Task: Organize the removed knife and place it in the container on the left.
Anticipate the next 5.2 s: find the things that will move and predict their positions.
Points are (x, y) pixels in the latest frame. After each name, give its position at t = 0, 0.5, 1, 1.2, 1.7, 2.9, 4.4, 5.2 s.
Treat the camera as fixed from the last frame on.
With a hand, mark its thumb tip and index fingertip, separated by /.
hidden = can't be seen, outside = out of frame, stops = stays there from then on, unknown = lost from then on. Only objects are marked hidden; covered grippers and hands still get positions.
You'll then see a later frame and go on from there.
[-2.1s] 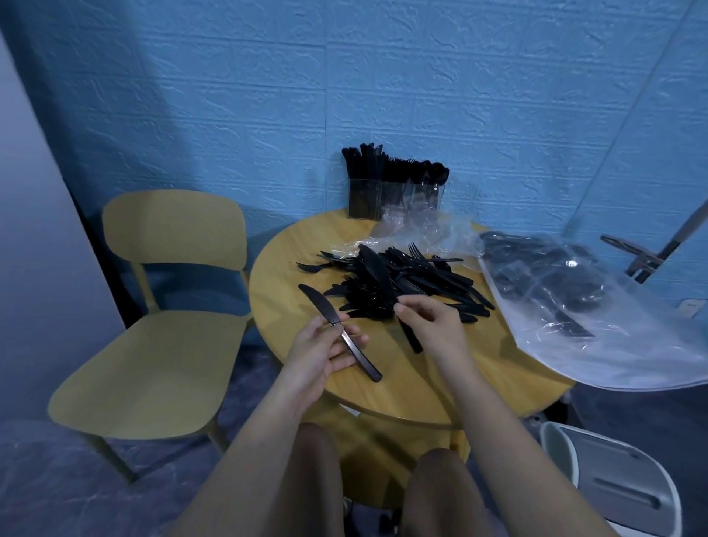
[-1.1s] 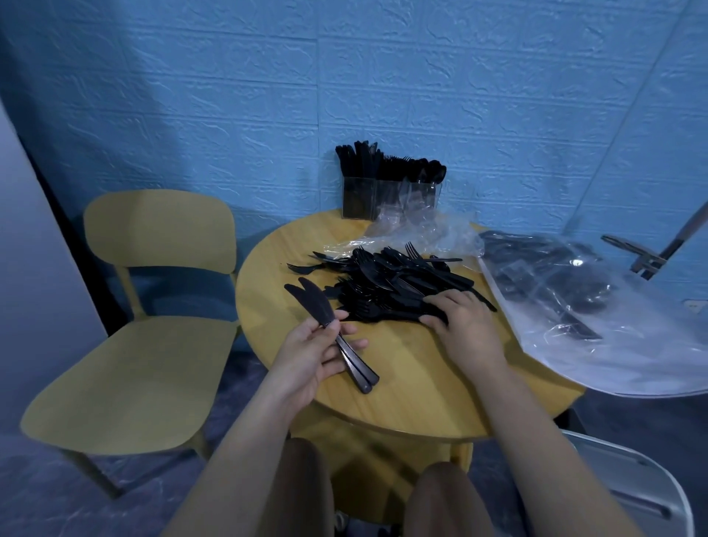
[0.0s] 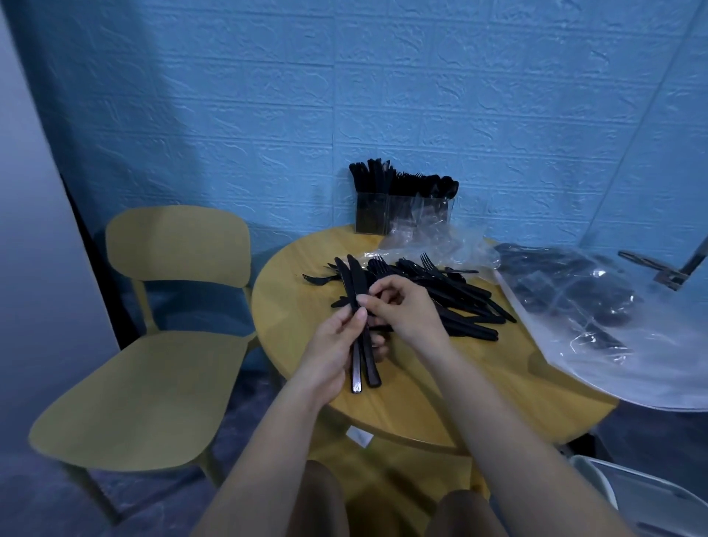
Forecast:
first bunch of black plastic knives: (358, 323) (334, 320) (334, 322) (333, 320) (342, 318) (346, 317) (305, 312) (316, 309)
left hand: (369, 308)/(383, 299) (334, 300)/(350, 289) (334, 301)/(351, 290) (333, 301)/(348, 290) (345, 302)/(358, 288) (350, 304)/(363, 289) (304, 297)/(315, 285) (318, 294)/(331, 282)
right hand: (357, 297)/(368, 295) (401, 331)/(394, 319) (401, 337)/(391, 323) (397, 343)/(387, 326) (402, 290)/(402, 287) (420, 285)/(419, 281) (331, 293)/(326, 283) (369, 195)/(370, 186)

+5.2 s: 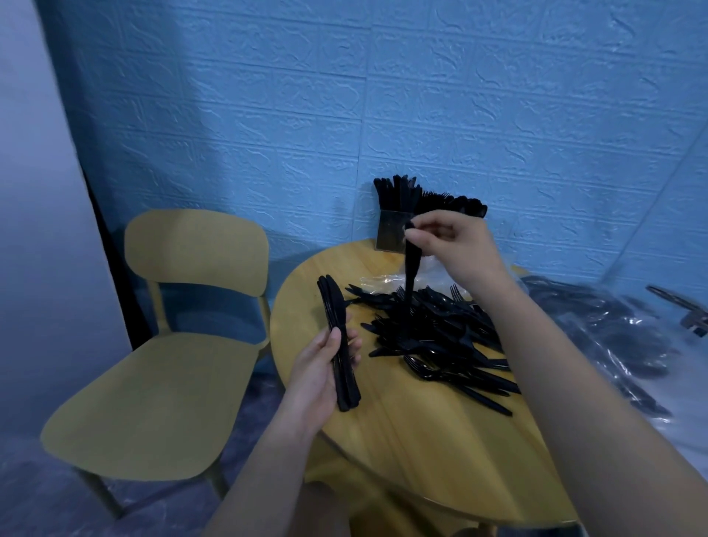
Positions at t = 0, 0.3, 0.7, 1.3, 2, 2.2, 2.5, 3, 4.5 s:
first bunch of black plastic knives: (338, 343) (353, 346) (380, 314) (436, 183) (403, 202) hidden hidden hidden hidden
left hand: (342, 329)/(354, 315) (356, 332)/(372, 329) (388, 304)/(403, 298) (379, 213)/(387, 209) (378, 221)/(388, 206) (376, 219)/(384, 205) (359, 240)/(368, 237) (385, 352)/(386, 338) (388, 360)/(389, 352)
right hand: (404, 233)/(407, 224) (358, 284)/(362, 282) (384, 266)/(381, 264) (444, 159)/(446, 160) (396, 200)/(405, 177) (401, 192)/(413, 166) (413, 227)/(414, 218) (438, 364)/(437, 345) (486, 360)/(475, 351)

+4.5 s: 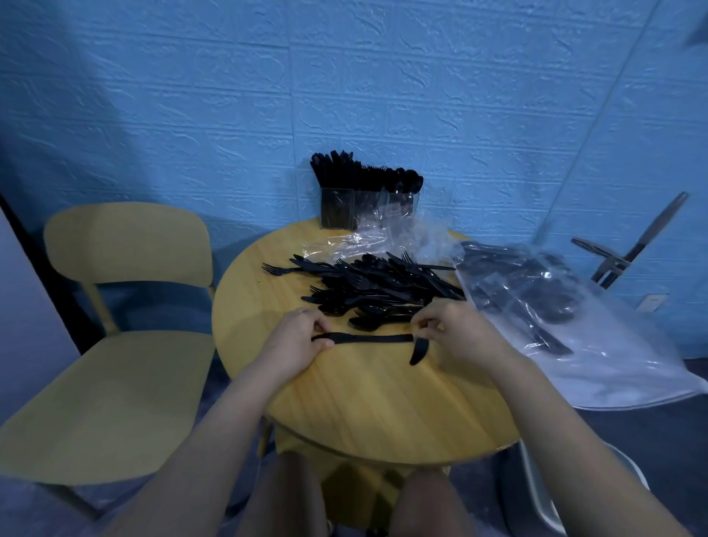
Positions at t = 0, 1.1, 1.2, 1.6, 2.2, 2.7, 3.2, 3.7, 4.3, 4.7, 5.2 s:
second bunch of black plastic knives: (360, 338) (335, 344) (337, 347) (331, 364) (333, 362) (360, 350) (331, 360) (314, 355) (307, 357) (314, 357) (316, 356)
black plastic spoon: hidden hidden hidden hidden hidden hidden hidden (397, 321) (373, 337) stops
left hand: (331, 337)/(332, 329) (329, 324)/(340, 320) (331, 327)/(341, 321) (326, 339)/(334, 335) (332, 335)/(343, 338) (360, 323)/(378, 327) (338, 326)/(354, 328) (316, 329)/(332, 321) (307, 331)/(322, 319) (313, 331)/(330, 321) (314, 330)/(333, 318)
right hand: (418, 326)/(409, 319) (410, 366)/(401, 340) (398, 379)/(394, 347) (381, 475)/(380, 422) (422, 331)/(416, 320) (353, 293)/(356, 288) (389, 341)/(387, 322) (411, 330)/(404, 316) (378, 315)/(392, 316) (374, 326)/(387, 317) (390, 272)/(398, 271)

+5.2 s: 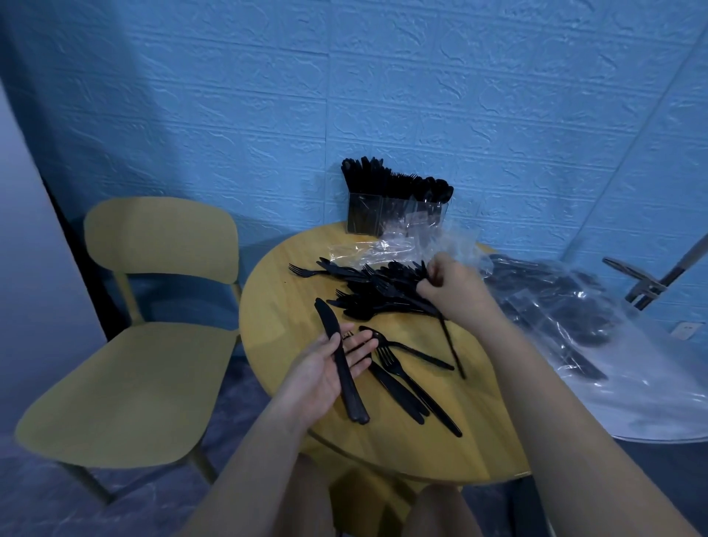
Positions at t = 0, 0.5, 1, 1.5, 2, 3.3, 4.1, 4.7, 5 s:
second bunch of black plastic knives: (342, 361) (343, 340) (314, 326) stops
left hand: (341, 334)/(360, 324) (344, 311)/(362, 306) (311, 297)/(326, 298) (307, 296)/(321, 292) (308, 297)/(324, 291) (310, 297)/(323, 294) (310, 297)/(325, 293) (314, 293)/(330, 293) (293, 282)/(326, 294)
right hand: (420, 281)/(429, 281) (327, 285)/(340, 277) (334, 261)/(342, 256) (348, 222)/(345, 220) (311, 252)/(313, 250) (355, 279)/(354, 276) (380, 196)/(369, 197) (294, 270)/(305, 267) (294, 279)/(309, 273)

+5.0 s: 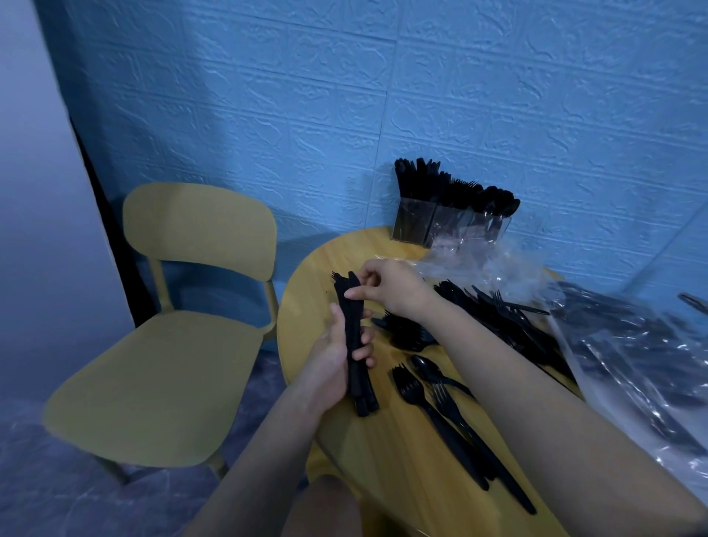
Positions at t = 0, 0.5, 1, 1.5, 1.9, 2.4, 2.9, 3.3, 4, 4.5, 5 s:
left hand: (340, 298)/(376, 314) (358, 311)/(374, 319) stops
right hand: (341, 294)/(357, 288) (435, 315)/(435, 301) (441, 267)/(448, 269) (357, 274)/(369, 262) (339, 287)/(358, 289) (377, 320)/(377, 314) (397, 241)/(392, 242) (381, 238)/(381, 237) (419, 302)/(413, 297) (437, 319)/(426, 306) (433, 244)/(428, 240)

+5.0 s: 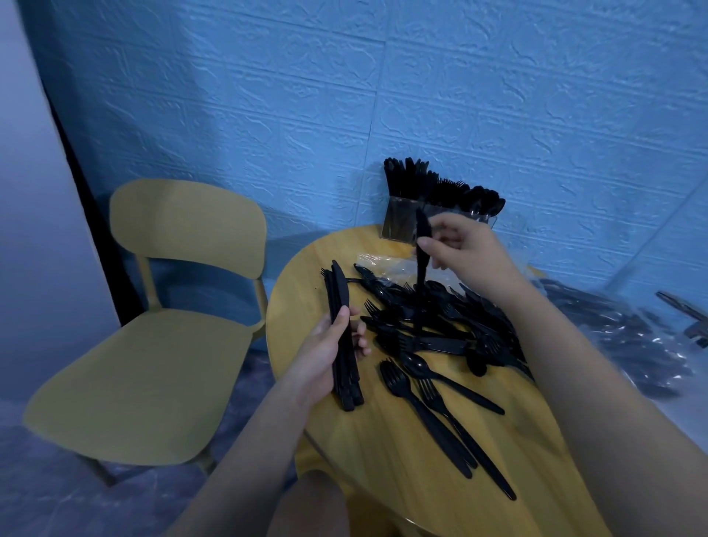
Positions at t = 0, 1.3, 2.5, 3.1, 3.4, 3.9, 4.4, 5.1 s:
second bunch of black plastic knives: (342, 337) (421, 225) (426, 161) hidden hidden hidden hidden hidden
crumpled empty clear plastic bag: (454, 271) (454, 271) (454, 271) (454, 271) (454, 271) (466, 252) (474, 264) (474, 264)
left hand: (351, 306)/(366, 311) (443, 230)/(441, 232) (388, 203)/(397, 192) (370, 219)/(379, 213) (350, 272)/(353, 270) (359, 272)/(373, 267) (406, 280)/(415, 278) (434, 297)/(438, 280)
right hand: (419, 240)/(414, 236) (429, 193)/(432, 197) (414, 148)/(424, 148) (410, 185)/(415, 168) (400, 269)/(401, 273) (427, 268)/(429, 265) (449, 305)/(449, 288) (461, 305)/(454, 293)

